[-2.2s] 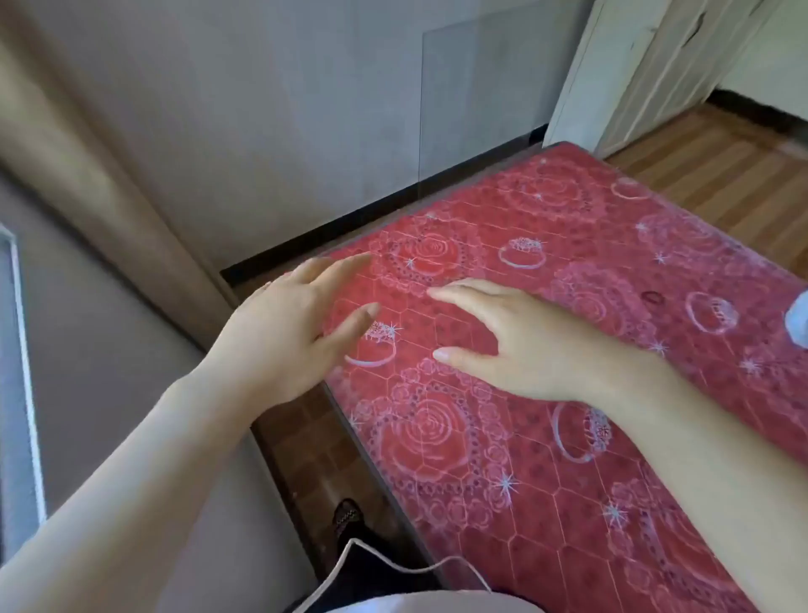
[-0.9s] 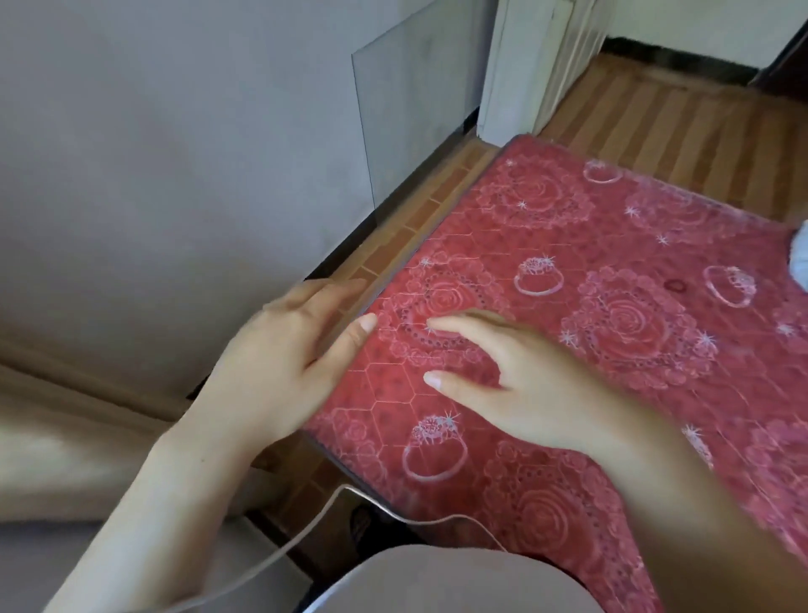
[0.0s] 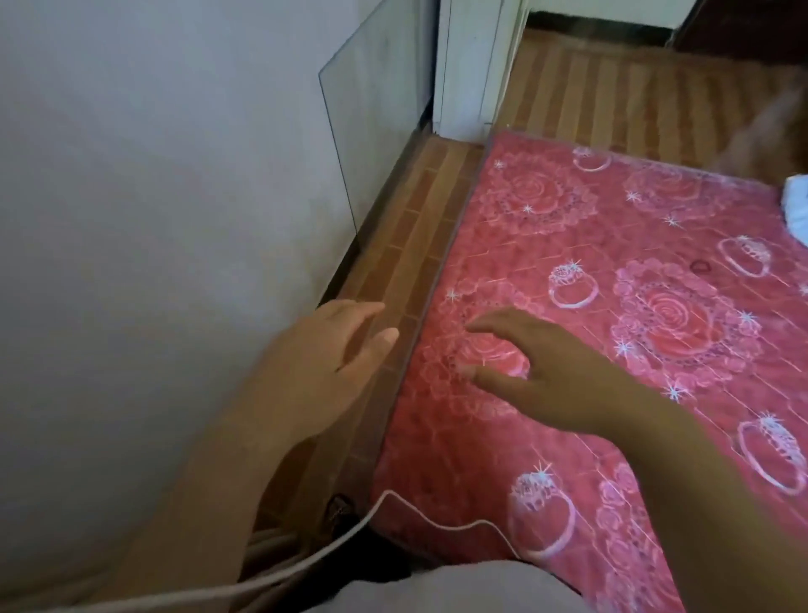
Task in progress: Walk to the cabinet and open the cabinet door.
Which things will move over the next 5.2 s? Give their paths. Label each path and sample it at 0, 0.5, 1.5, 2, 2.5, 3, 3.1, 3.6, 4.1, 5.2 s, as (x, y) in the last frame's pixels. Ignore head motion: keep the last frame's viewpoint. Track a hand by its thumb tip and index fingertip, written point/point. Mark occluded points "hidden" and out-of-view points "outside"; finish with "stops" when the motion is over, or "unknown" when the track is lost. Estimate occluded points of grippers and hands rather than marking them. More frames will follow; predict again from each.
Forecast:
left hand: (398, 331)/(391, 297) (272, 276)/(292, 250) (195, 136)/(228, 135) (381, 7)/(393, 13) outside outside outside outside outside outside
right hand: (459, 371)/(453, 317) (292, 316)/(300, 271) (241, 163)/(259, 143) (392, 39)/(404, 29) outside outside outside outside outside outside

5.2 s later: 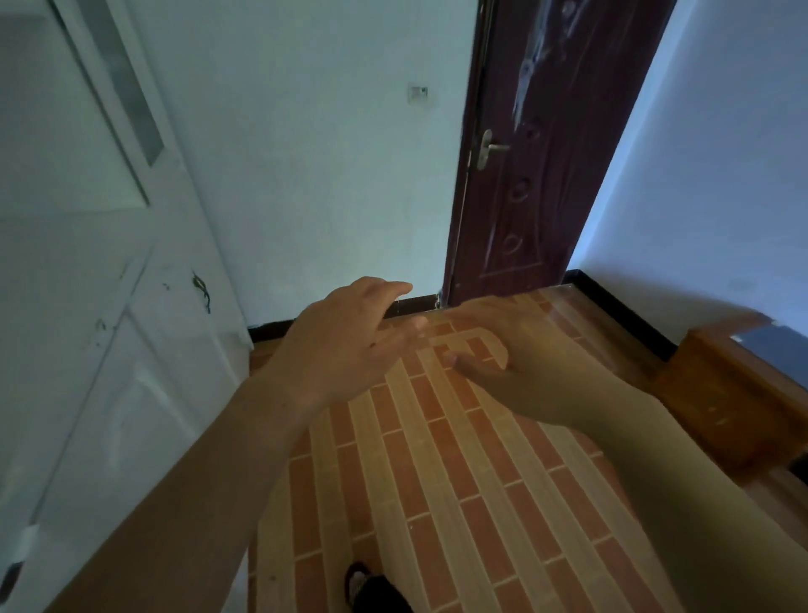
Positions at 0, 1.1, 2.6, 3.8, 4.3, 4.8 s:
white glass-paned cabinet door with brass handle: (120, 76) (120, 76) (120, 76) outside stops
left hand: (427, 315)/(417, 280) (214, 89)/(197, 80) outside outside outside outside
right hand: (443, 353)/(434, 313) (227, 93)/(214, 80) outside outside outside outside

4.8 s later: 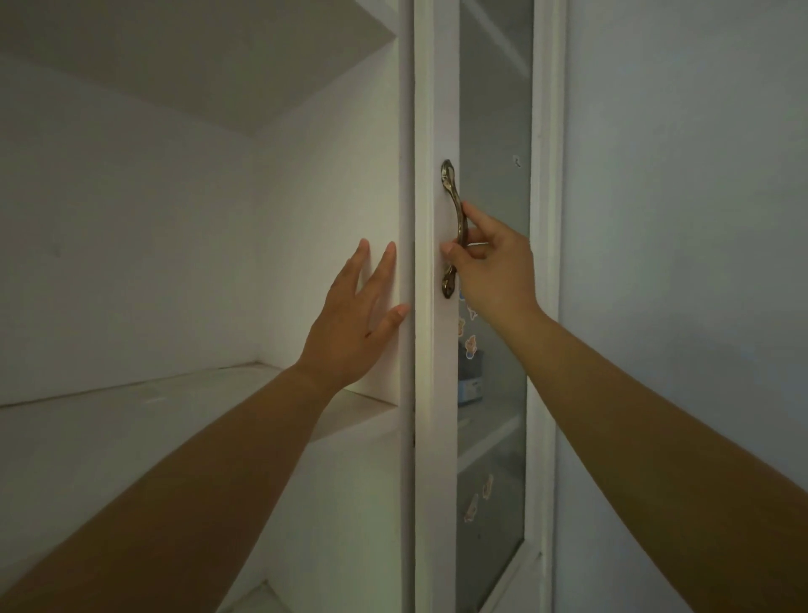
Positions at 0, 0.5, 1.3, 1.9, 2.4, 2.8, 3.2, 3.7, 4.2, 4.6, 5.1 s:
white glass-paned cabinet door with brass handle: (490, 288) (486, 279) (477, 275) (480, 293) (475, 280) (495, 280) (530, 277) (562, 266) (672, 246) (759, 246) (807, 272)
left hand: (406, 301)/(389, 242) (402, 309)/(389, 245) (404, 307)/(390, 244) (403, 309)/(389, 243) (403, 310)/(389, 241) (407, 308)/(391, 241) (406, 305)/(390, 238) (489, 254)/(481, 188) (654, 244)/(639, 176) (756, 240)/(726, 177) outside/(805, 194)
right hand: (446, 240)/(461, 196) (448, 242)/(463, 195) (447, 241)/(463, 194) (448, 242)/(464, 198) (450, 239)/(465, 198) (489, 238)/(503, 195) (530, 240)/(542, 189) (552, 237)/(566, 188) (672, 238)/(676, 189) (771, 276)/(766, 239) outside

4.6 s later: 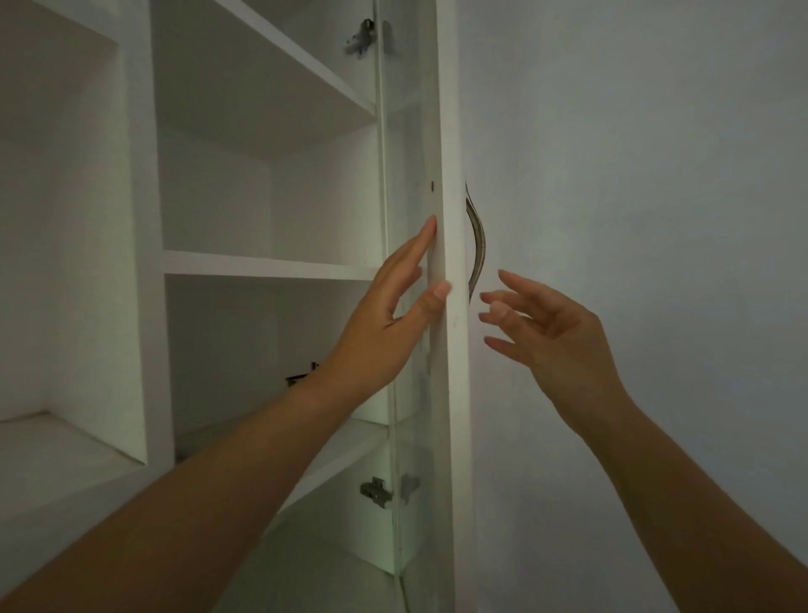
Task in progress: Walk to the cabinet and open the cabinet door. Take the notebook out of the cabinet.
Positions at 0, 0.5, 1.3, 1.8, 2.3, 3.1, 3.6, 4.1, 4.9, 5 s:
white glass-paned cabinet door with brass handle: (427, 284) (449, 295) (463, 307) (461, 308) (454, 309) (426, 355) stops
spiral notebook with illustrated cover: (255, 460) (255, 460) (255, 460) (255, 460) (255, 460) (255, 460) (255, 460) (256, 452) (277, 455) (286, 458)
left hand: (452, 275)/(435, 210) (555, 287)/(528, 226) (605, 340)/(587, 284) (609, 350)/(589, 299) (596, 358)/(585, 311) (393, 439)/(372, 398) (286, 460)/(269, 434) (273, 476)/(252, 459) (288, 466)/(278, 460) (300, 467)/(285, 462)
right hand: (493, 306)/(497, 269) (571, 385)/(564, 336) (615, 393)/(630, 348) (616, 385)/(632, 344) (621, 385)/(631, 343) (447, 427)/(445, 391) (314, 444)/(310, 420) (279, 462)/(274, 457) (295, 459)/(280, 456) (304, 463)/(286, 459)

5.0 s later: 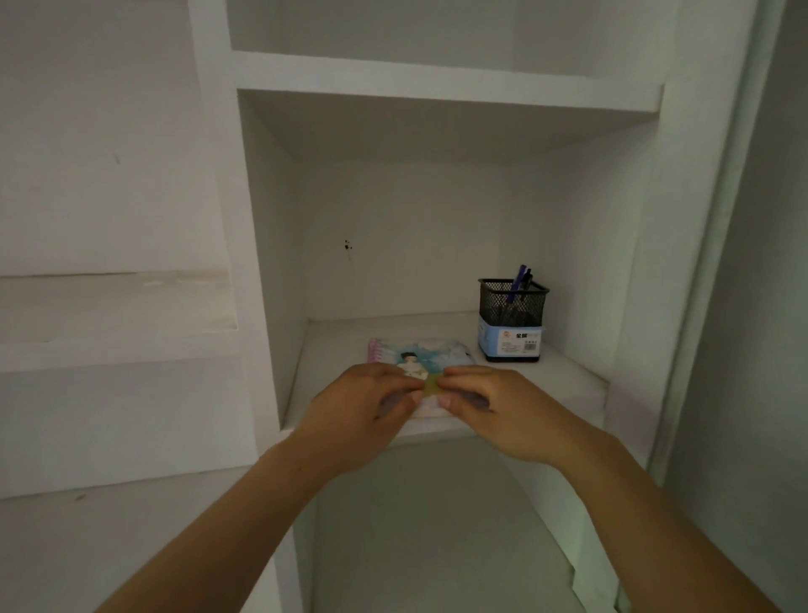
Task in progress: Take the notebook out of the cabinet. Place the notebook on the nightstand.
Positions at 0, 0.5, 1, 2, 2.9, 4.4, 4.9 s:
spiral notebook with illustrated cover: (423, 375) (430, 389) (435, 400) (441, 431) hidden hidden hidden
left hand: (422, 396)/(427, 381) (427, 374)/(432, 359) (440, 401)/(437, 367) (431, 382)/(401, 335) unknown
right hand: (437, 393)/(427, 377) (442, 391)/(434, 368) (456, 425)/(459, 367) (477, 461)/(494, 401) unknown

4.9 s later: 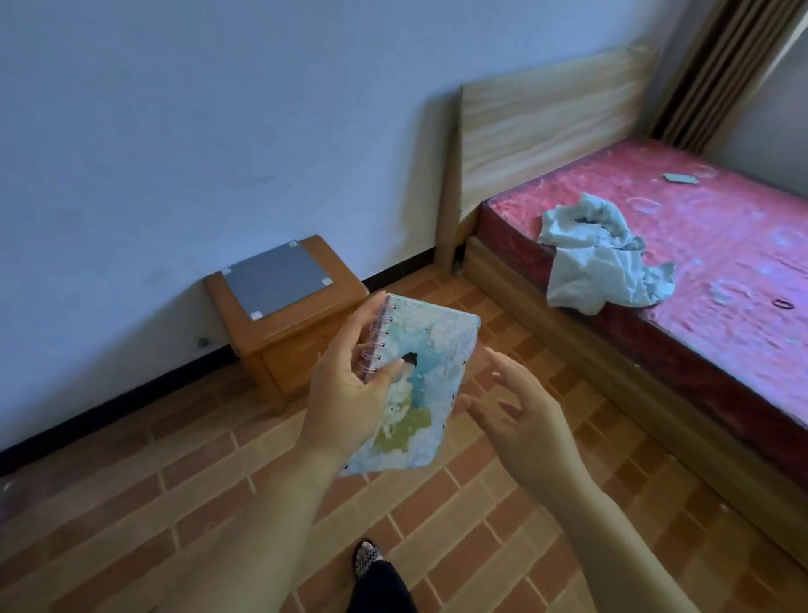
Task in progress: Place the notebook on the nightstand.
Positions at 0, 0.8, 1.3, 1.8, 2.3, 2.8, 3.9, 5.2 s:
spiral notebook with illustrated cover: (410, 384) (308, 184) (295, 141) (282, 147) (304, 211) (309, 247) (311, 260) (311, 252)
left hand: (410, 360)/(389, 293) (307, 179)/(291, 133) (293, 139)/(277, 103) (280, 143)/(264, 113) (295, 204)/(281, 184) (297, 239)/(282, 225) (301, 255)/(289, 245) (319, 260)/(312, 249)
right hand: (459, 398)/(481, 339) (338, 187)/(340, 152) (316, 139)/(321, 121) (301, 147)/(303, 127) (312, 207)/(314, 189) (315, 241)/(317, 223) (317, 260)/(318, 246) (320, 262)/(316, 248)

